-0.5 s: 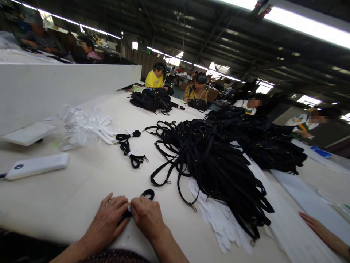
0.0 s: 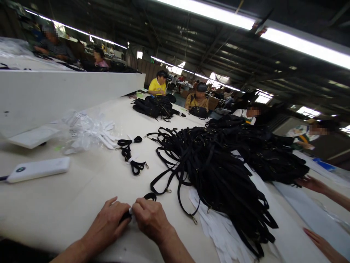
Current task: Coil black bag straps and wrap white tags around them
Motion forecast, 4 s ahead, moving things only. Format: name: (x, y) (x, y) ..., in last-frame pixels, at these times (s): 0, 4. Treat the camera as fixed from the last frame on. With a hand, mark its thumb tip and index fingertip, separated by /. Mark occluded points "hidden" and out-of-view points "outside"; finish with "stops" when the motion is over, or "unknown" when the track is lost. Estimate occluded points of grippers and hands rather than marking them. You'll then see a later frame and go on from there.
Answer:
black bag strap with white tag: (132, 210) (123, 165)
left hand: (128, 217)/(130, 215) (125, 194)/(129, 184)
right hand: (136, 209)/(136, 213) (123, 240)/(119, 233)

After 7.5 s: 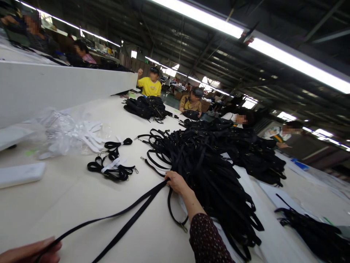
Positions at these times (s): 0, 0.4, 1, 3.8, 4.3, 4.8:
black bag strap: (139, 205) (140, 204) (132, 203) (137, 228) outside outside
right hand: (170, 182)/(165, 180) (170, 182)/(165, 180) (170, 181)/(166, 179) (167, 212)/(164, 215) (177, 252)/(170, 238) (154, 239)/(145, 228)

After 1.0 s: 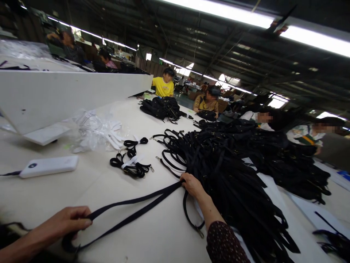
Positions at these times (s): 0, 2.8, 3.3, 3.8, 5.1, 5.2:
black bag strap: (149, 202) (154, 227) outside outside (145, 230) (145, 229)
right hand: (185, 183)/(181, 181) (183, 215)/(180, 218) (195, 259)/(187, 243) (170, 241)/(161, 228) (176, 226)/(171, 225) (178, 226)/(172, 226)

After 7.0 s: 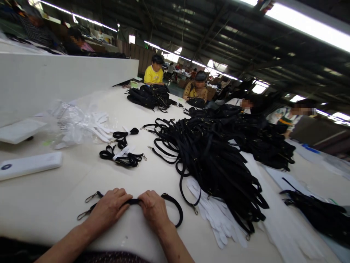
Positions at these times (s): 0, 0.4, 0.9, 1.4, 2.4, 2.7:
black bag strap: (136, 201) (144, 202) (148, 201) (146, 198) (135, 194) (135, 194)
left hand: (128, 204)/(133, 198) (130, 199)/(133, 197) (137, 189)/(139, 189) (137, 189)/(139, 189) (123, 197)/(134, 193) (123, 196)/(134, 192)
right hand: (142, 202)/(140, 201) (169, 190)/(162, 189) (167, 203)/(159, 205) (151, 205)/(150, 208) (142, 194)/(142, 195) (139, 195)/(137, 185)

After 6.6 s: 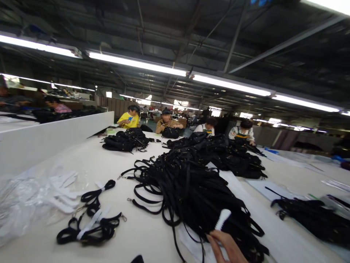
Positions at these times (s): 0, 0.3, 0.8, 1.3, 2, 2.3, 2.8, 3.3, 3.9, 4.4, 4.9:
white tag: hidden (167, 232) (111, 255) outside outside outside outside outside outside outside outside

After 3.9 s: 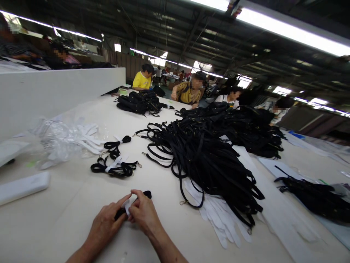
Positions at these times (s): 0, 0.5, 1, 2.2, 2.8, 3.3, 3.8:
black bag strap: (132, 205) (145, 200) (131, 206) (128, 207) (127, 209) (132, 209) (138, 209)
white tag: (130, 204) (131, 203) (131, 203) (128, 203) (124, 207) (130, 209) (135, 211)
right hand: (133, 211)/(129, 192) (128, 216)/(127, 195) (131, 211)/(129, 193) (130, 208)/(127, 190) (127, 205)/(124, 207) unknown

